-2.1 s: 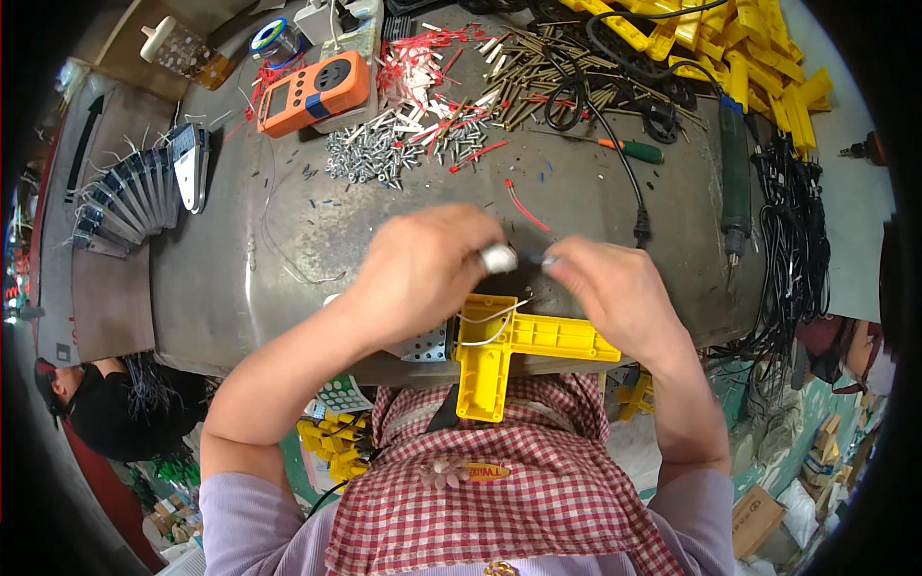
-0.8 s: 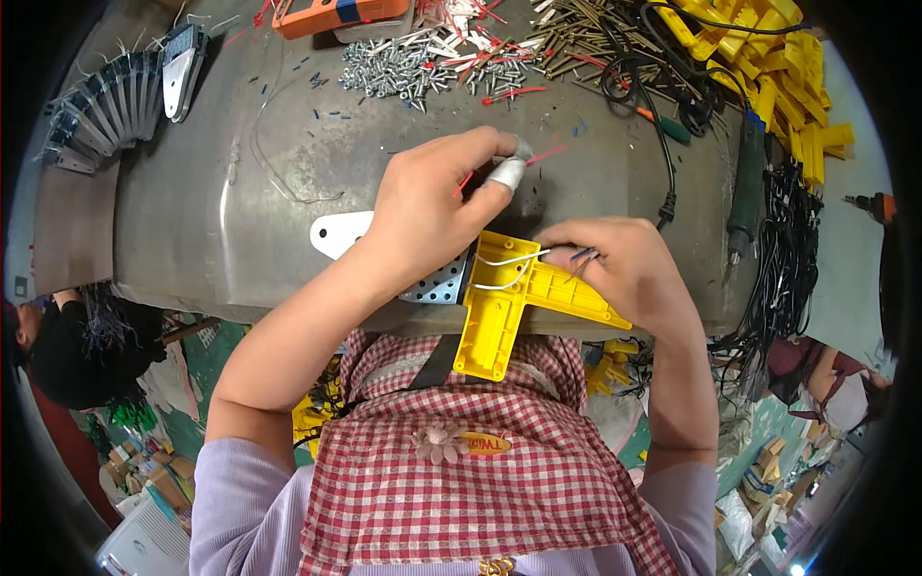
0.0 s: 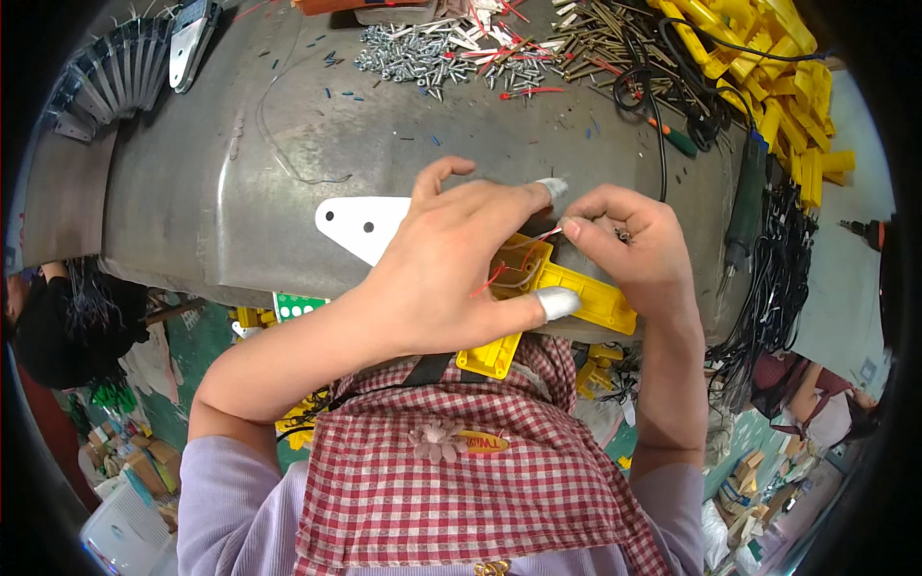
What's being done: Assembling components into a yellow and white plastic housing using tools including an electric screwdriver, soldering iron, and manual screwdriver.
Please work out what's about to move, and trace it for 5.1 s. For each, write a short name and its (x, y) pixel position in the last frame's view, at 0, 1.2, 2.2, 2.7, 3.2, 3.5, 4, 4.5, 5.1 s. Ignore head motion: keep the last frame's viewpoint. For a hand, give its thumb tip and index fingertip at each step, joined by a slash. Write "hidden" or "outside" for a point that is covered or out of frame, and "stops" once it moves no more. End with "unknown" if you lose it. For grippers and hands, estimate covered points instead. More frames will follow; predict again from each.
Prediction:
black power cord: (664, 193) (667, 195) (658, 175) (660, 183) (658, 180) (658, 162) (656, 157) (667, 165) (663, 199)
short red lead wire: (493, 276) (497, 241) (487, 234) (500, 283) (469, 194) (480, 194) (498, 194) (517, 194) (543, 204)
left hand: (543, 277)/(546, 212) (518, 223)/(521, 207) (527, 217)/(537, 156) (511, 216)/(555, 172) (531, 219)/(529, 97) (521, 201)/(503, 77) (522, 202)/(505, 88) (480, 229)/(518, 194) (519, 241)/(526, 218)
right hand: (569, 226)/(566, 223) (575, 213)/(579, 199) (563, 203)/(562, 198) (549, 217)/(542, 210) (563, 213)/(564, 201) (559, 195)/(560, 181) (555, 200)/(561, 184) (542, 171)/(547, 153) (565, 250)/(578, 235)

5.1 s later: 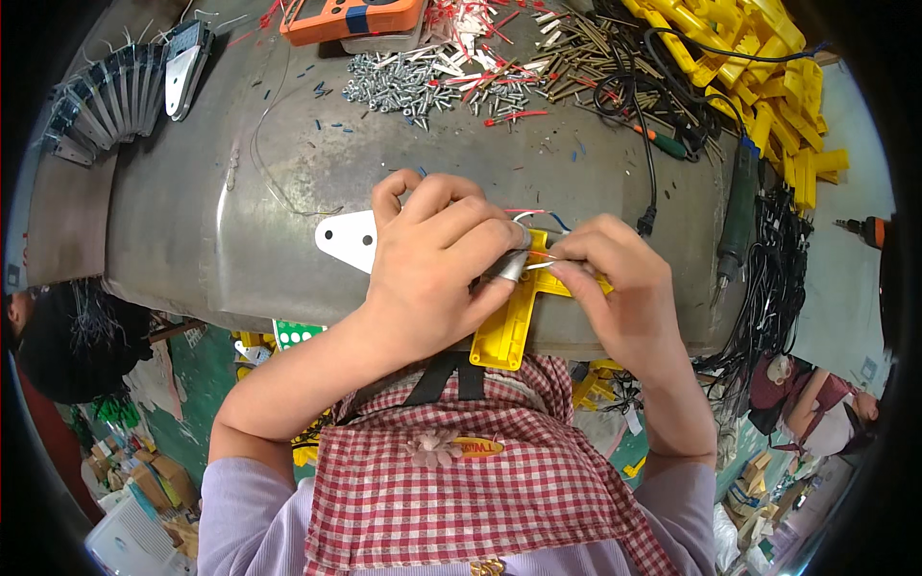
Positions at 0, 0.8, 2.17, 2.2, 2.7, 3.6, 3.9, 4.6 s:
black power cord: (648, 219) (648, 219) (659, 203) (658, 204) (651, 200) (648, 221) stops
thin solder wire: (261, 173) (261, 173) (261, 173) (261, 173) (261, 173) (261, 173) (257, 118) outside
left hand: (506, 266)/(510, 245) (506, 244)/(502, 226) (514, 244)/(571, 174) (514, 242)/(568, 166) (521, 205)/(553, 123) (519, 211)/(537, 159) (507, 290)/(517, 199) (327, 154)/(344, 111)
right hand: (551, 273)/(563, 259) (579, 232)/(575, 202) (575, 237)/(574, 221) (574, 234)/(571, 217) (550, 213)/(550, 211) (575, 217)/(602, 192) (509, 230)/(559, 228) (490, 191)/(468, 110)

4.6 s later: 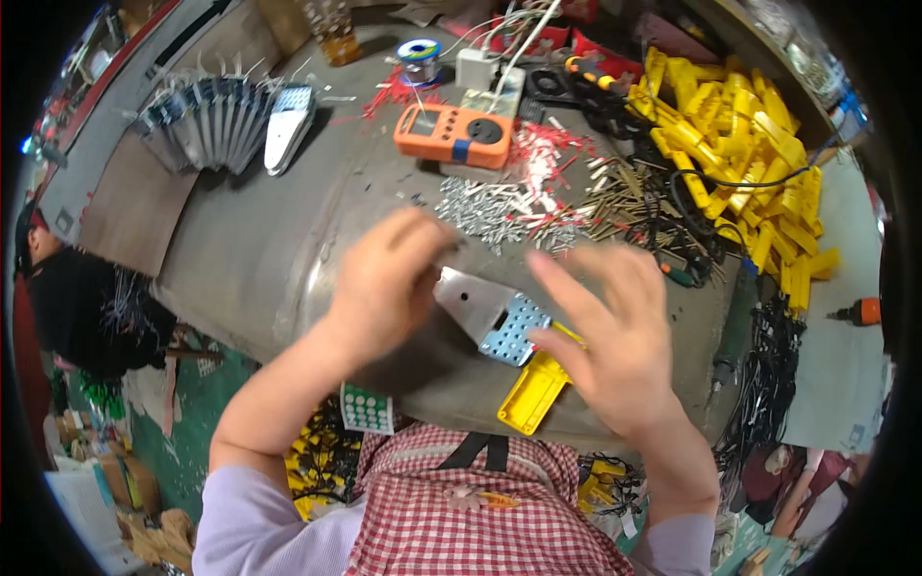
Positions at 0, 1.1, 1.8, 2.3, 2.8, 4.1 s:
yellow plastic housing with metal plate: (553, 360) (553, 360) (553, 360) (553, 360) (553, 360) (515, 360)
black and yellow soldering iron: (594, 72) (688, 265) (689, 261) (696, 264) (681, 268) (586, 71)
thin solder wire: (421, 118) (549, 291) (579, 335) (580, 344) (583, 349) hidden
left hand: (428, 265)/(452, 237) (551, 339)/(559, 322) (546, 337)/(554, 320) (545, 343)/(552, 326) (546, 355)/(551, 337) (450, 383)/(480, 303)
right hand: (552, 321)/(552, 269) (730, 229)/(708, 224) (726, 221)/(712, 226) (731, 223)/(714, 225) (719, 219)/(695, 217) (586, 178)/(592, 192)

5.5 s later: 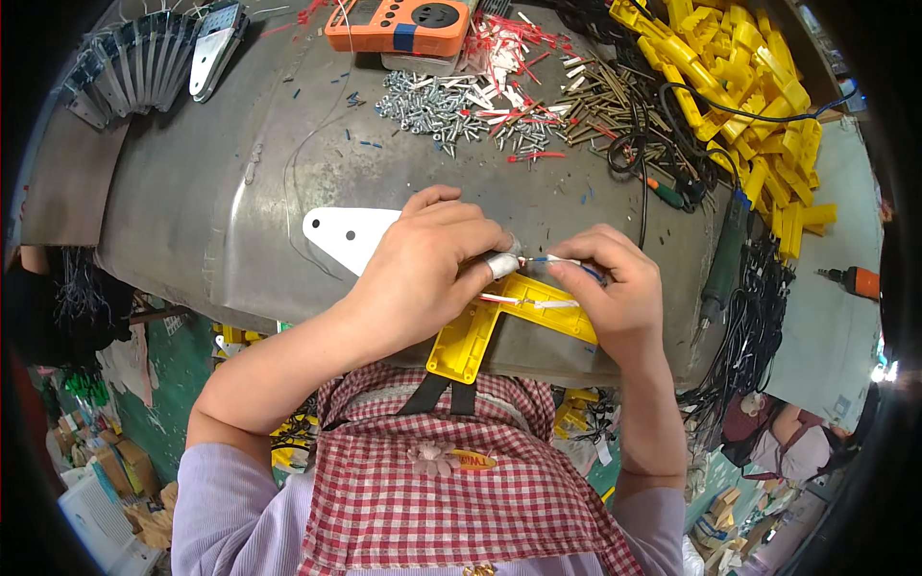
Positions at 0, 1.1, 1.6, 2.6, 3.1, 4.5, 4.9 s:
yellow plastic housing with metal plate: (487, 295) (487, 295) (487, 295) (495, 292) (500, 294) (503, 284) (498, 282)
black power cord: (641, 239) (635, 238) (631, 258) (656, 270) (643, 257) stops
green and orange screwdriver: (663, 190) (663, 190) (663, 190) (663, 190) (717, 203) (650, 337) (630, 307)
white insulating sleeve: (556, 304) (548, 281) (516, 293) (508, 305) (519, 302) (524, 328) (524, 328)
left hand: (482, 264)/(492, 248) (489, 299)/(494, 278) (477, 304)/(483, 281) (471, 316)/(478, 303) (473, 290)/(516, 278) (469, 319)/(498, 294) (484, 329)/(493, 305)
right hand: (554, 267)/(555, 240) (562, 286)/(559, 274) (532, 306)/(525, 287) (524, 266)/(532, 249) (727, 213)/(727, 193) (760, 349)/(656, 364) (691, 287)/(612, 343)

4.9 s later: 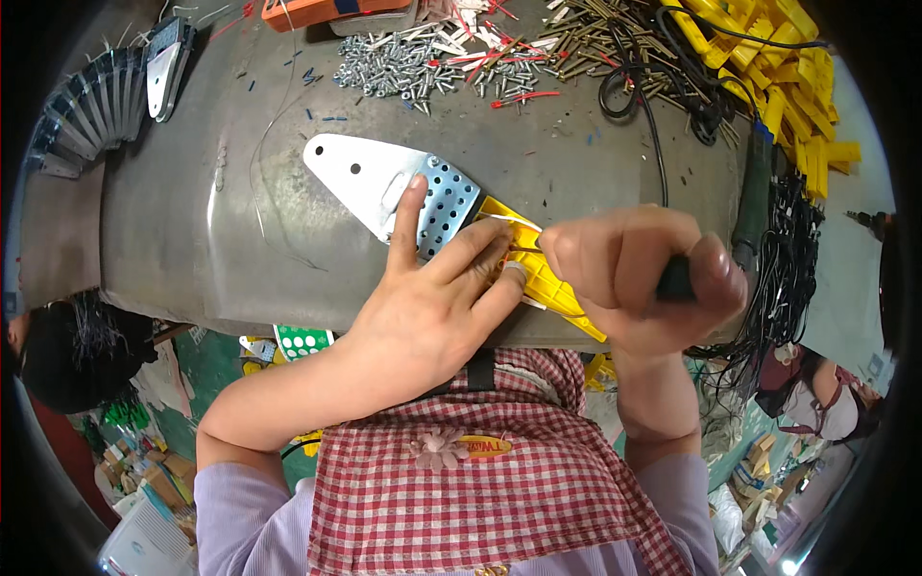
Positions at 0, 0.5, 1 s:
green and orange screwdriver: (655, 274) (651, 85) (630, 8)
left hand: (490, 303)/(497, 274) (663, 234)/(669, 212) (459, 296)/(461, 178)
right hand: (733, 248)/(636, 317) (577, 265)/(562, 236) (634, 106)/(654, 65)

